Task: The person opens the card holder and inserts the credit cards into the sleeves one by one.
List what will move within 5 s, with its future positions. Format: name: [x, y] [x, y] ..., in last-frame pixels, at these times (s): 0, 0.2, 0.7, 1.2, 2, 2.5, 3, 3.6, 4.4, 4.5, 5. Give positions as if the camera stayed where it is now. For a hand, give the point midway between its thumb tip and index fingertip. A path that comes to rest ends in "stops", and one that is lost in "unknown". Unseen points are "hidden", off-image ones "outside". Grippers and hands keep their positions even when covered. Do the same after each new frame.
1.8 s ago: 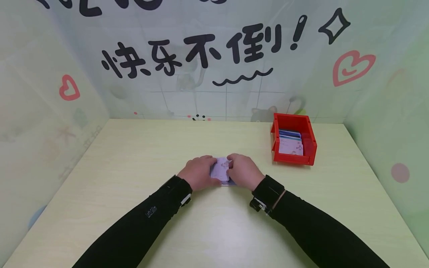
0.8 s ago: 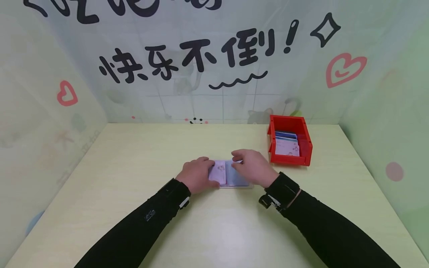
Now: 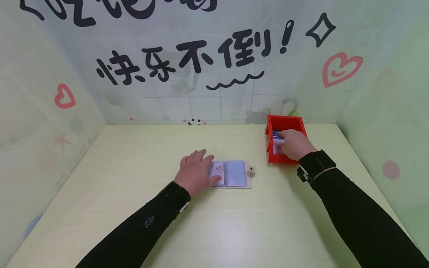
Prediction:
pink floral card: [278, 147] [277, 147] [277, 147] [276, 147] [277, 147] [276, 148] [276, 147] [281, 144] [246, 153] [239, 158] [232, 163]
left hand: [214, 166] [214, 167] [215, 168] [216, 169] [216, 170] [217, 171] [217, 171] [218, 170] [221, 161] stops
right hand: [274, 146] [273, 146] [275, 150] [277, 151] [276, 150] [275, 151] [275, 147] [277, 144] [247, 145] [240, 149] [234, 155]

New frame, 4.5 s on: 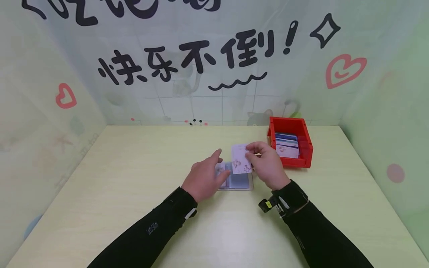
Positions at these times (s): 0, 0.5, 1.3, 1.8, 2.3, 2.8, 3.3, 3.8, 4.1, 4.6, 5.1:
pink floral card: [241, 159] [234, 164] [227, 164] [222, 169] [221, 170] [222, 171] [223, 172] [225, 172] [227, 172] [229, 173] [231, 173]
right hand: [243, 150] [236, 156] [238, 160] [237, 169] stops

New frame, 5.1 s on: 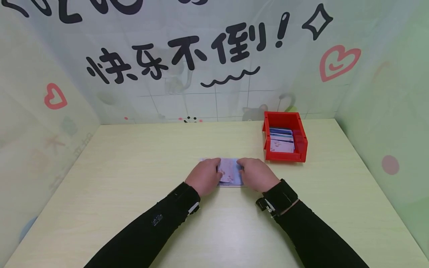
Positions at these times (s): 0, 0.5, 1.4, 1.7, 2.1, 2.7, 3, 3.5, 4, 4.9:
pink floral card: [226, 170] [229, 171] [233, 173] [233, 174] [232, 173] [232, 173] [232, 172] [229, 172] [232, 170] [216, 173]
left hand: [219, 165] [222, 166] [224, 168] [224, 168] [217, 167] [211, 171] stops
right hand: [234, 167] [234, 166] [234, 164] [232, 164] [235, 162] [234, 160] [232, 161] [231, 156] [232, 154] [214, 161]

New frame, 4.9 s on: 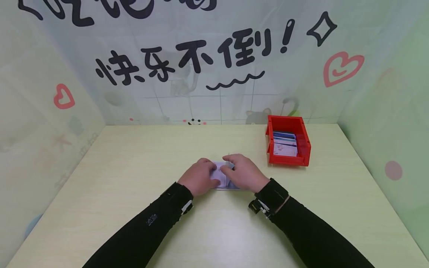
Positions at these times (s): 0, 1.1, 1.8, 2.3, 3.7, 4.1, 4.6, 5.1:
pink floral card: [286, 150] [286, 150] [286, 150] hidden [277, 149] stops
left hand: [215, 173] [207, 161] [212, 171] stops
right hand: [218, 163] [210, 170] [218, 169] [254, 141] [275, 149] [276, 150] [275, 146] [275, 145]

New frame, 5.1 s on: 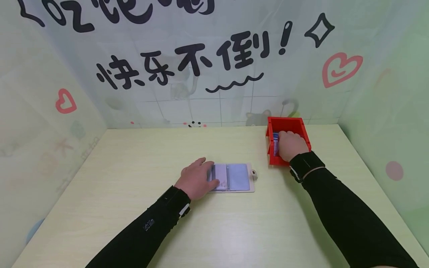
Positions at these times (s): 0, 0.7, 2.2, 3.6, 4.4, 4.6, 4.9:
pink floral card: [277, 149] [280, 146] [231, 174] [224, 175] [220, 176] stops
right hand: [275, 146] [276, 144] [231, 164] [227, 169] [222, 170] stops

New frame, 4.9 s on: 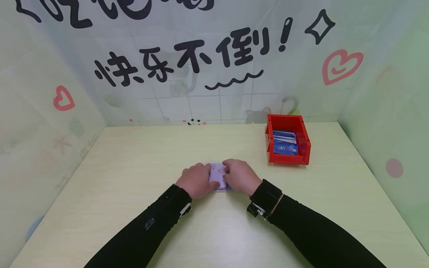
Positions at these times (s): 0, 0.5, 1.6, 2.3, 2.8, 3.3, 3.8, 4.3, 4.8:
blue VIP card: [286, 149] [286, 149] [277, 148] [277, 147] [277, 147] [278, 146] [278, 144] [282, 132] [253, 147]
right hand: [220, 168] [239, 147] [274, 147] [276, 146] [277, 145] [276, 143] [277, 144] [279, 126] [254, 140]

